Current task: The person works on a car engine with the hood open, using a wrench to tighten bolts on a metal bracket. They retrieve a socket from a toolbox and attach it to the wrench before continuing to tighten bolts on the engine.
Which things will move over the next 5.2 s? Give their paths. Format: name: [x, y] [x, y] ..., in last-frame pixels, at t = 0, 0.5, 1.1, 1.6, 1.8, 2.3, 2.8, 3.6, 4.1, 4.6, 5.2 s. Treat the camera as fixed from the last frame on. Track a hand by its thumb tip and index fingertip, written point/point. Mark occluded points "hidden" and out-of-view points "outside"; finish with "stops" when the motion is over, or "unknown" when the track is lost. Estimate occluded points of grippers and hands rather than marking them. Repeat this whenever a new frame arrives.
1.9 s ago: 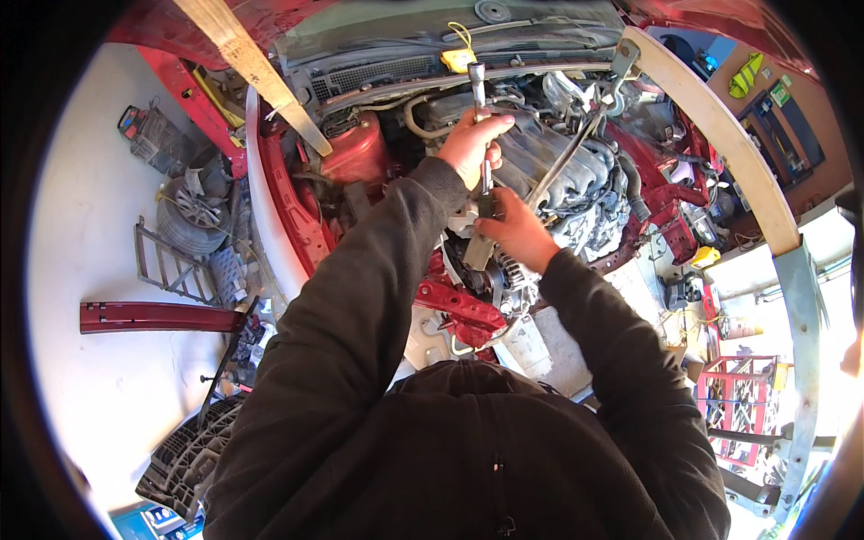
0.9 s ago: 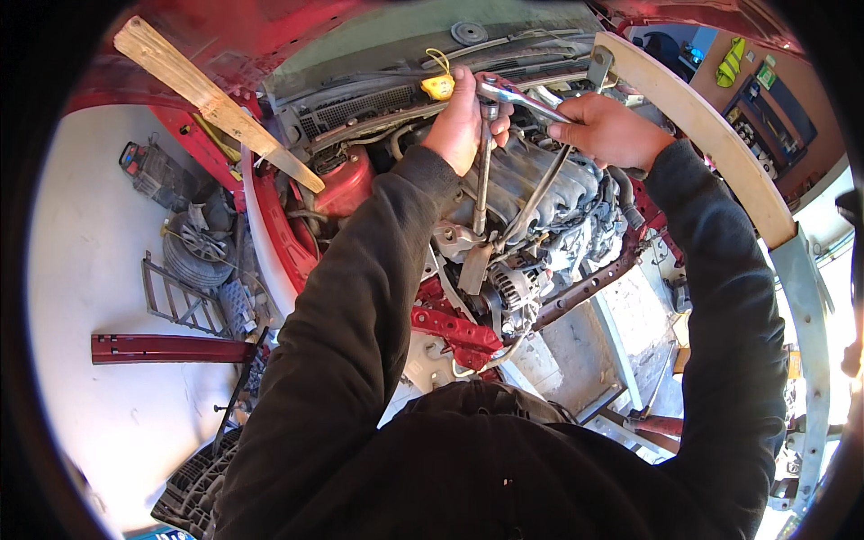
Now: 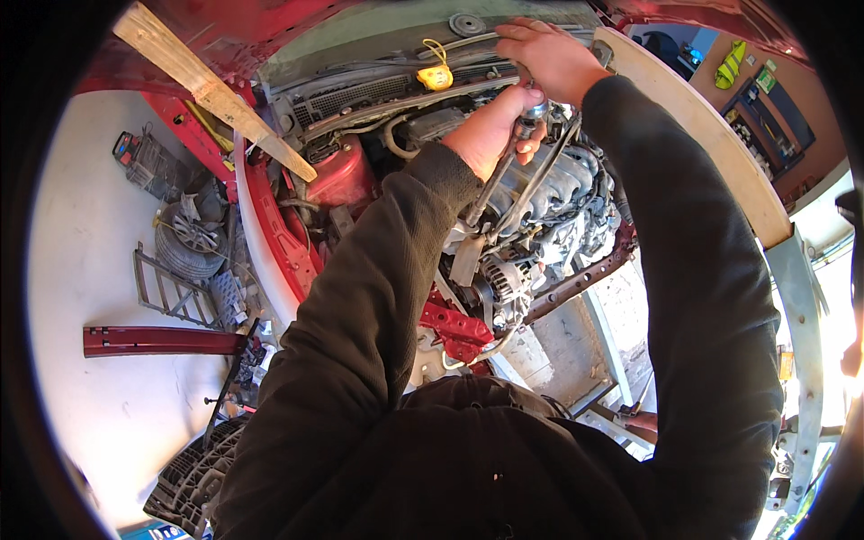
ratchet wrench with black grip: [528, 84] [542, 78] [522, 116] [491, 99] [527, 103] [499, 112] [510, 91] [487, 162] [494, 92] stops
long steel extension bar: [502, 162] [489, 156] [467, 160] [466, 165] [466, 164] [474, 165] [475, 175] [479, 142] [481, 123] [483, 157] [483, 160]
left hand: [537, 92]/[543, 107] [512, 77]/[527, 94] [477, 74]/[485, 94] [478, 76]/[487, 90] [478, 74]/[490, 92] [492, 70]/[504, 83] [498, 73]/[509, 89] [466, 66]/[491, 85] [502, 113]/[501, 106] [521, 109]/[516, 118] [519, 132]/[510, 132]
right hand: [529, 65]/[504, 43] [563, 72]/[556, 54] [541, 145]/[540, 121] [483, 90]/[525, 110] [492, 83]/[527, 112] [492, 169]/[512, 144] [518, 138]/[538, 123] [477, 221]/[481, 185] [476, 74]/[520, 91] [520, 99]/[506, 81] [500, 115]/[496, 84]

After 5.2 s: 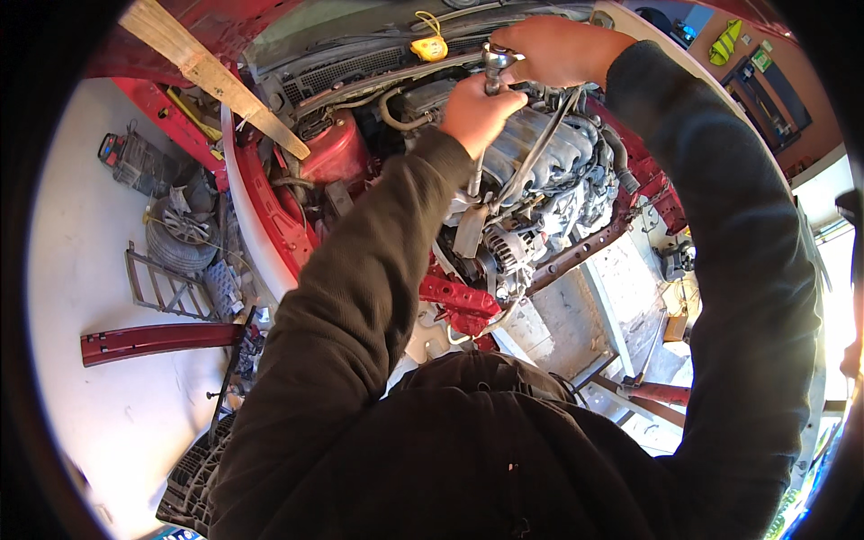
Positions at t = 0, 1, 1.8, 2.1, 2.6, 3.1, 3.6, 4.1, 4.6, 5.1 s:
ratchet wrench with black grip: [502, 57] [491, 56] [501, 49] [496, 50] [488, 51] [534, 29] [666, 430] outside outside outside
long steel extension bar: [485, 128] [482, 123] [486, 119] [484, 118] [479, 118] [501, 108] [638, 359] [622, 534] outside outside
deep steel socket: [474, 185] [473, 184] [474, 181] [473, 183] [472, 182] [473, 166] [550, 305] [615, 492] outside hidden
left hand: [521, 99]/[511, 99] [509, 126]/[497, 121] [473, 201]/[467, 192] [466, 205]/[468, 195] [465, 209]/[468, 198] [473, 202]/[465, 175] [558, 333]/[577, 310] [619, 529]/[642, 516] outside [657, 534]/[660, 525]
right hand: [504, 81]/[498, 51] [480, 71]/[493, 47] [489, 65]/[508, 56] [486, 66]/[495, 50] [478, 70]/[489, 53] [528, 43]/[547, 40] [716, 400]/[705, 395] outside outside outside

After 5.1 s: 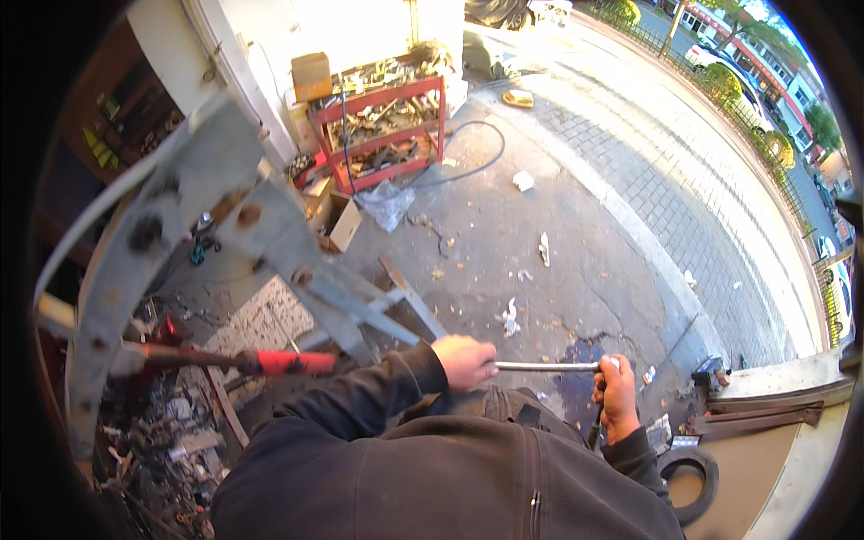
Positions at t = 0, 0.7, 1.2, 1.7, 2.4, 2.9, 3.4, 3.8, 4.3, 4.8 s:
ratchet wrench with black grip: [599, 412] [603, 196] [533, 107] [476, 55] [465, 41] [461, 45] [457, 45] [452, 46] [452, 46] [435, 49]
long steel extension bar: [547, 366] [550, 185] [486, 103] [443, 67] [438, 58] [434, 62] [431, 64] [428, 66] [427, 67] [411, 65]
left hand: [493, 371]/[481, 361] [513, 206]/[508, 201] [456, 117]/[451, 113] [422, 82]/[416, 80] [408, 89]/[392, 88] [383, 76]/[374, 79] [397, 76]/[388, 75] [361, 79]/[359, 79] [367, 72]/[363, 72] [324, 82]/[317, 80]
right hand: [604, 357]/[603, 362] [576, 168]/[581, 175] [516, 91]/[521, 96] [462, 54]/[466, 57] [456, 45]/[461, 46] [453, 48]/[458, 49] [450, 50]/[454, 50] [445, 51]/[450, 51] [444, 51]/[449, 51] [427, 54]/[432, 53]

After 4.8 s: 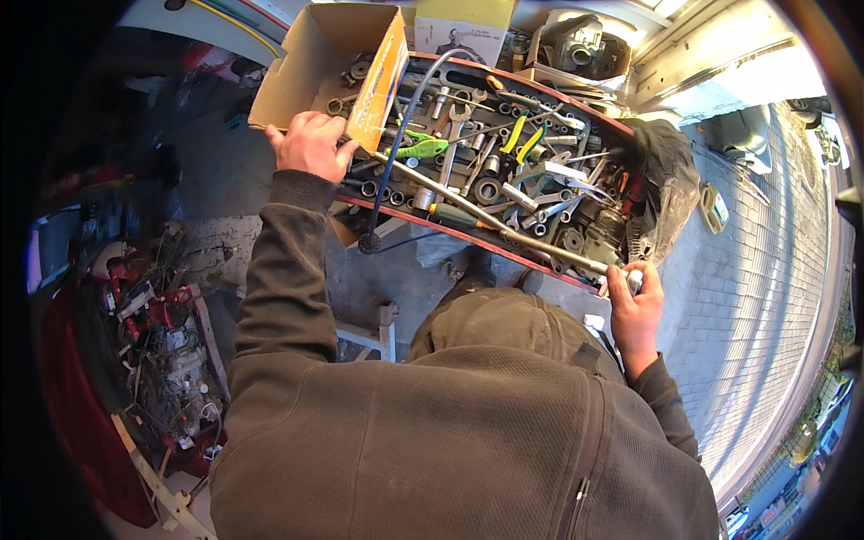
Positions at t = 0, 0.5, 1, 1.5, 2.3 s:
ratchet wrench with black grip: [635, 281] [627, 267] [614, 266] [618, 276] [607, 282]
long steel extension bar: [560, 252] [553, 236] [536, 239] [546, 244] [539, 253]
open orange cardboard box: [331, 77] [297, 91] [267, 78] [329, 78] [329, 90]
left hand: [352, 144]/[338, 127] [298, 163]/[287, 155] [280, 131]/[268, 121] [358, 131]/[344, 126] [455, 255]/[455, 243]
right hand: [611, 271]/[621, 277] [603, 256]/[613, 261] [590, 255]/[602, 261] [592, 265]/[604, 270] [583, 273]/[598, 275]

